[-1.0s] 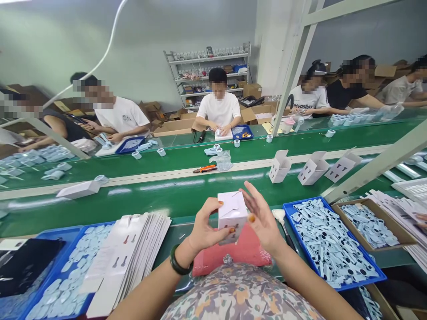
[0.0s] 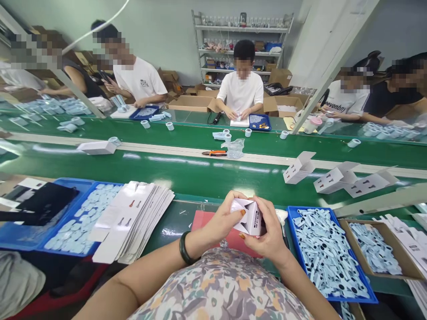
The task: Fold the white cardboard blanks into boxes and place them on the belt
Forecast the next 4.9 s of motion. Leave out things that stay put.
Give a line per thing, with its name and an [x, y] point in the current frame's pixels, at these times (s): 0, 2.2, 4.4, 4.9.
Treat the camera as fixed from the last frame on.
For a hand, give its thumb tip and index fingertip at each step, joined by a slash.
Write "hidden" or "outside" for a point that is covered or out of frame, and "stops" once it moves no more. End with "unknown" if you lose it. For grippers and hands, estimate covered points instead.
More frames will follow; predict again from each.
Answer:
white cardboard box: [246, 217] [288, 170] stops
left hand: [249, 212]/[245, 202] [147, 206]/[144, 206] unknown
right hand: [241, 230]/[254, 198] [251, 196]/[254, 194] unknown

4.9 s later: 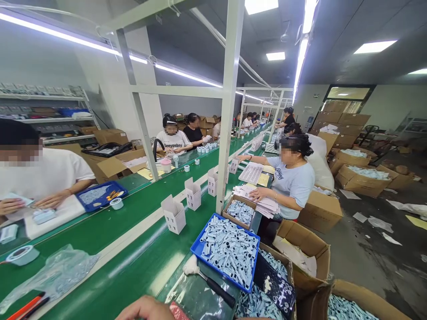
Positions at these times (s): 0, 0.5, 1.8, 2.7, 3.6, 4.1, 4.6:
white cardboard box: hidden outside hidden hidden [51, 315] [165, 225] [176, 219]

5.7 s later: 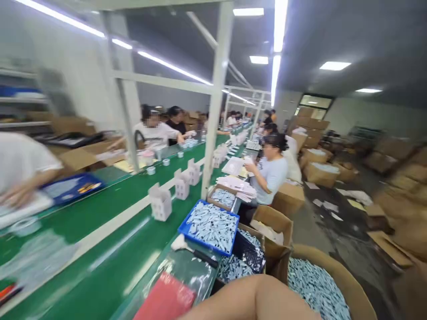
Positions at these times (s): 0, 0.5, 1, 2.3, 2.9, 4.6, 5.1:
white cardboard box: hidden hidden [141, 293] [122, 315] outside [92, 282] [152, 226]

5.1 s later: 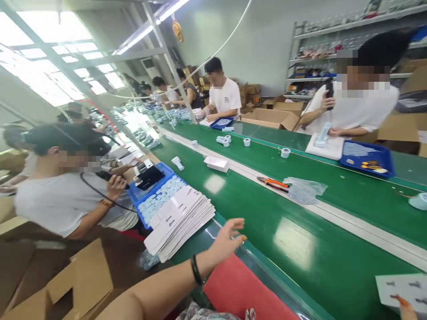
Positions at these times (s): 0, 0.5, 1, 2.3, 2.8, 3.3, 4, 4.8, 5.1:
white cardboard box: [171, 218] [173, 218] [165, 219] outside outside outside outside [274, 293] [306, 263]
left hand: [245, 237]/[242, 221] [183, 222]/[182, 210] [173, 226]/[174, 212] outside/[268, 279] outside outside outside/[275, 289] outside/[265, 253] [273, 250]/[278, 252]

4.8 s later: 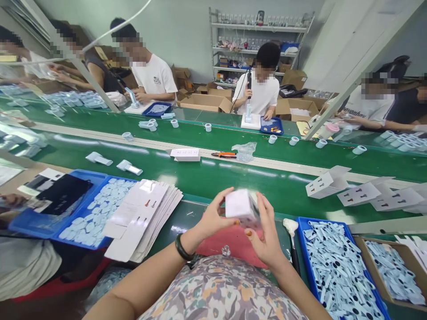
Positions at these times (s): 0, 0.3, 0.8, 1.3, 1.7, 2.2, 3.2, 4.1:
white cardboard box: [242, 208] [254, 192] [291, 176] [305, 185] stops
white cardboard box: [135, 216] [135, 216] [135, 216] [142, 215] [157, 219] [180, 241] [229, 226] [242, 220]
left hand: [238, 219]/[231, 190] [236, 190]/[239, 191] [255, 184]/[249, 180] [158, 216]/[145, 205] [155, 234]/[167, 221] [177, 220]/[184, 207] [233, 249]/[225, 206] [233, 232]/[234, 210]
right hand: [246, 229]/[258, 199] [256, 206]/[259, 199] [283, 179]/[305, 180] [274, 195]/[285, 193] [182, 205]/[182, 202] [199, 242]/[199, 234] [251, 230]/[246, 215] [254, 223]/[257, 198]

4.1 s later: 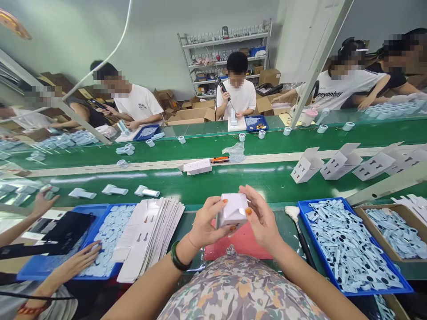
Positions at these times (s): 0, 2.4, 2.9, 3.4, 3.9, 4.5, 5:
white cardboard box: [234, 211] [287, 166] [296, 165] stops
white cardboard box: [197, 166] [202, 165] [239, 180] [268, 163] [276, 169] stops
white cardboard box: [138, 236] [138, 236] [138, 236] [138, 236] [143, 232] [151, 235] [177, 275]
left hand: [231, 226]/[228, 204] [197, 171]/[195, 173] [240, 185]/[241, 186] [236, 207]/[246, 202] [154, 237]/[139, 230] [155, 261]/[159, 248] [177, 257]/[187, 239]
right hand: [245, 210]/[244, 188] [279, 170]/[290, 166] [236, 198]/[248, 179] [262, 171]/[281, 165] unknown

